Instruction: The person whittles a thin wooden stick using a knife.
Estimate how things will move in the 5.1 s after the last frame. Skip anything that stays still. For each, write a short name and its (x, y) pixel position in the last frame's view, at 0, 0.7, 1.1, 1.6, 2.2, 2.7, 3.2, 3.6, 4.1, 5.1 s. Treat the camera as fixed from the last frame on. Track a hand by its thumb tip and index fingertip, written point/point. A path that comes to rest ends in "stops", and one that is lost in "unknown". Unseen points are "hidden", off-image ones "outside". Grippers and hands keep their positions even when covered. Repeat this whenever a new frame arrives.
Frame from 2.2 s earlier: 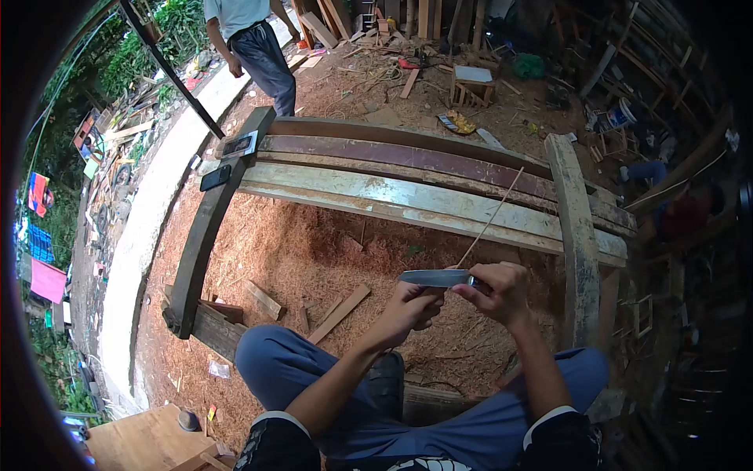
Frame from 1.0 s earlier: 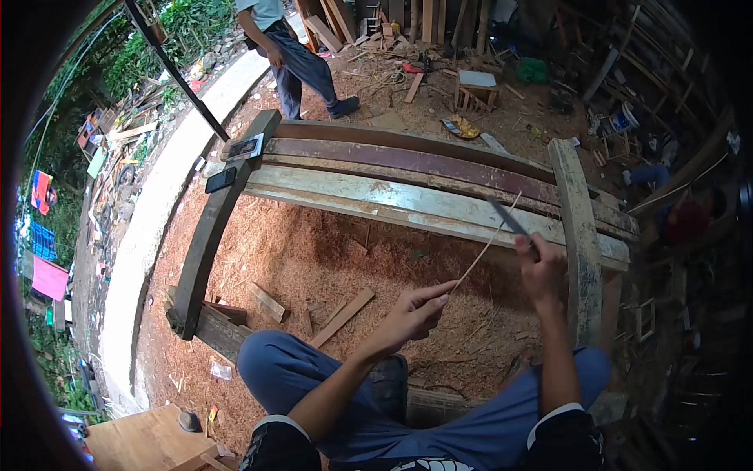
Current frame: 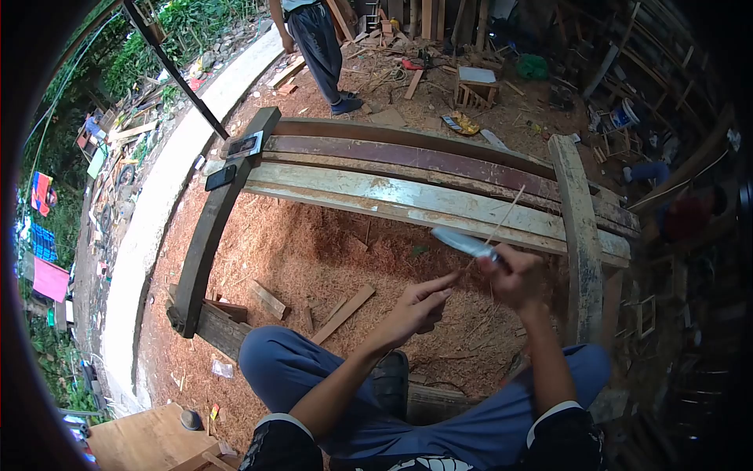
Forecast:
steel knife with dark handle: (479, 248) (456, 271) (452, 275) (484, 250) (485, 246) (478, 253) (456, 267) (473, 242) (464, 252) (454, 279)
thin wooden stick: (479, 253) (478, 239) (477, 239) (473, 238) (474, 249) (479, 247) (476, 244) (480, 246) (475, 251) (473, 251)
left hand: (447, 293)/(459, 273) (442, 290)/(451, 287) (441, 287)/(453, 278) (443, 285)/(453, 262) (443, 291)/(456, 275) (445, 293)/(455, 272) stops
right hand: (475, 262)/(492, 266) (458, 281)/(486, 278) (454, 285)/(485, 284) (478, 263)/(501, 268) (482, 260)/(504, 266) (477, 266)/(498, 270) (460, 278)/(483, 275) (476, 259)/(473, 254) (468, 270)/(465, 265) (451, 290)/(472, 289)

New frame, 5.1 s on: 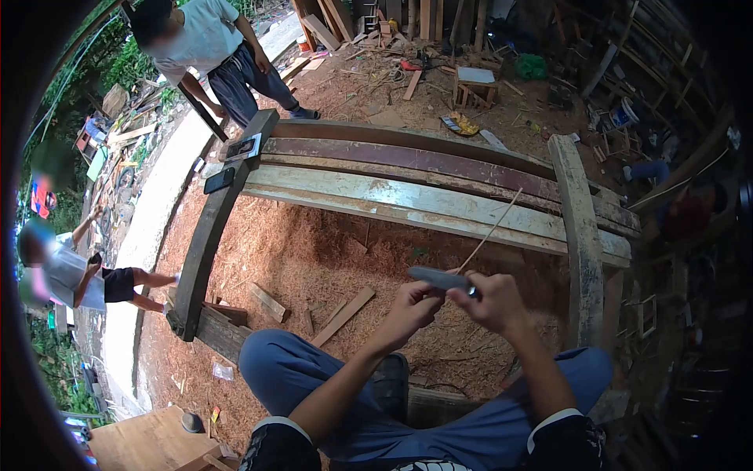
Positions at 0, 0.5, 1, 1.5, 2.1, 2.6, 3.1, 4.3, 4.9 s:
steel knife with dark handle: (453, 283) (478, 259) (485, 256) (462, 282) (465, 289) (495, 272) (471, 283) (460, 275) (480, 245)
thin wooden stick: (473, 254) (468, 250) (472, 254) (479, 257) (493, 251) (490, 251) (489, 251) (470, 267) (472, 264)
left hand: (443, 290)/(453, 271) (444, 286)/(455, 267) (446, 288)/(456, 269) (450, 292)/(457, 274) (460, 290)/(469, 290) (460, 289)/(471, 280) (456, 293)/(465, 276) (451, 294)/(457, 278) (463, 279)/(470, 264)
right hand: (451, 294)/(472, 292) (472, 272)/(488, 273) (478, 269)/(492, 271) (460, 294)/(477, 287) (463, 299)/(484, 289) (487, 282)/(509, 279) (464, 297)/(493, 290) (453, 288)/(478, 278) (489, 264)/(488, 245)

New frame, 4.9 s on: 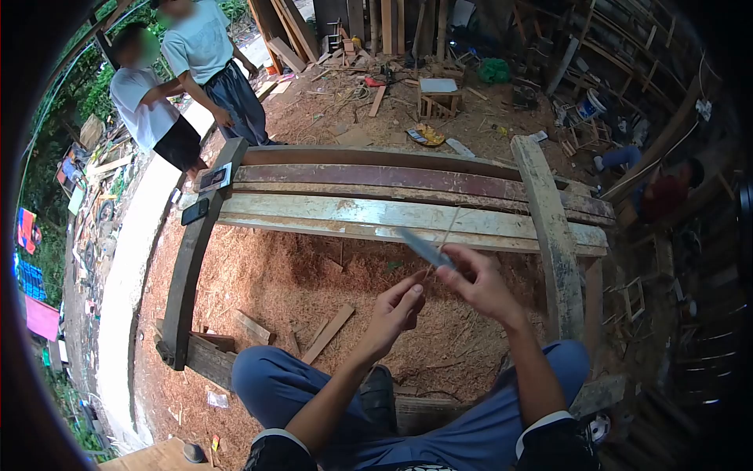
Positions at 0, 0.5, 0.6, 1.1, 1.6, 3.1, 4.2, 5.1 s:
steel knife with dark handle: (432, 254) (473, 260) (473, 264) (446, 296) (453, 283) (421, 293) (428, 297) (436, 284)
thin wooden stick: (428, 273) (442, 296) (440, 296) (439, 299) (429, 296) stops
left hand: (419, 288)/(427, 273) (442, 299)/(447, 281) (438, 306)/(441, 288) (440, 301)/(448, 284) (427, 309)/(434, 285) (414, 299)/(421, 283) (422, 302)/(428, 282) (424, 298)/(429, 281)
right hand: (440, 272)/(442, 253) (470, 273)/(477, 271) (469, 279)/(478, 277) (445, 306)/(459, 304) (444, 296)/(461, 295) (417, 306)/(437, 295) (424, 307)/(441, 301) (434, 291)/(450, 292)

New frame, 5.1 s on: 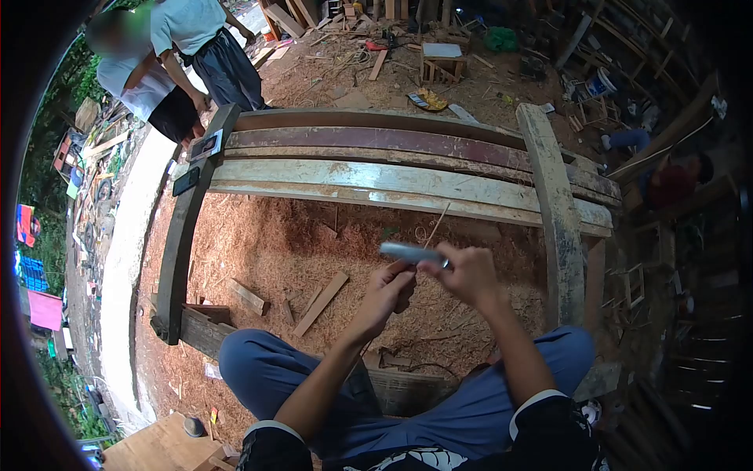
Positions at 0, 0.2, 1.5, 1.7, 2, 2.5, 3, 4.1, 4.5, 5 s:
steel knife with dark handle: (427, 256) (418, 265) (424, 253) (454, 225) (450, 241) (427, 273) (447, 249) (489, 218) (479, 217) (433, 274)
thin wooden stick: (413, 267) (415, 268) (412, 271) (415, 273) (415, 271) (422, 275) (418, 266) (415, 274) (402, 263) (430, 267)
left hand: (412, 271)/(420, 252) (411, 270)/(418, 252) (409, 277)/(420, 256) (415, 277)/(425, 250) (415, 273)/(426, 250) (420, 281)/(432, 264) (420, 275)/(430, 255) (414, 283)/(424, 264) (404, 264)/(413, 246) (424, 284)/(432, 260)
right hand: (423, 264)/(443, 265) (418, 270)/(436, 266) (421, 269)/(442, 263) (446, 245)/(462, 248) (440, 250)/(458, 255) (421, 288)/(442, 274) (438, 260)/(460, 261) (481, 231)/(506, 247) (469, 229)/(488, 246) (424, 287)/(455, 273)

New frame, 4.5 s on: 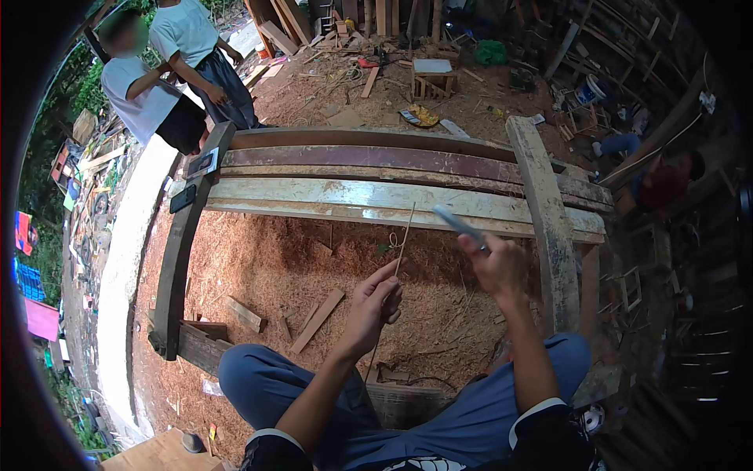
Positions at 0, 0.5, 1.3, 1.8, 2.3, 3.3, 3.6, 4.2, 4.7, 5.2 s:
steel knife with dark handle: (468, 231) (425, 288) (525, 209) (423, 292) (496, 228) (419, 288) (460, 254) (527, 204) (442, 267) (412, 294)
thin wooden stick: (394, 278) (421, 281) (389, 288) (421, 285) (434, 306) (418, 283) (417, 285) (404, 300) (404, 282) (416, 287)
left hand: (396, 278)/(404, 261) (416, 297)/(423, 274) (389, 293)/(394, 272) (415, 296)/(420, 269) (423, 313)/(432, 292) (415, 293)/(418, 270) (414, 287)/(424, 271) (397, 300)/(404, 283) (404, 286)/(407, 264) (415, 297)/(417, 271)
right hand: (459, 243)/(479, 258) (416, 300)/(447, 286) (512, 215)/(523, 245) (416, 307)/(446, 300) (487, 237)/(503, 257) (410, 306)/(443, 290) (449, 266)/(481, 264) (523, 204)/(531, 234) (433, 278)/(459, 286) (409, 311)/(441, 301)

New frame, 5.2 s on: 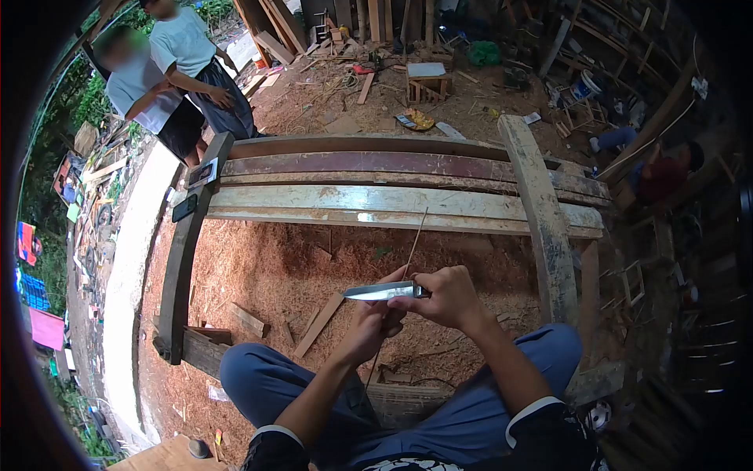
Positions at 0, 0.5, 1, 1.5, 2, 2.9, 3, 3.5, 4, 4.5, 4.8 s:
steel knife with dark handle: (397, 290) (444, 242) (405, 286) (433, 269) (461, 234) (402, 280) (400, 285) (456, 218) (394, 284) (431, 230) (446, 219)
thin wooden stick: (400, 284) (408, 289) (404, 288) (404, 285) (388, 283) (400, 276) (402, 279) (399, 287) (384, 276) (378, 273) (401, 288)
left hand: (398, 293)/(402, 268) (404, 294)/(413, 273) (401, 296)/(411, 281) (400, 295)/(411, 289) (390, 289)/(397, 268) (398, 288)/(405, 269) (399, 292)/(404, 271) (398, 300)/(405, 279) (383, 282)/(389, 260) (378, 277)/(385, 261) (398, 293)/(406, 274)
right hand: (392, 306)/(426, 296) (433, 256)/(455, 259) (399, 303)/(426, 291) (419, 287)/(455, 274) (450, 243)/(485, 247) (396, 296)/(420, 283) (395, 302)/(423, 283) (445, 231)/(475, 240) (388, 297)/(420, 283) (421, 248)/(438, 241) (422, 238)/(426, 242)

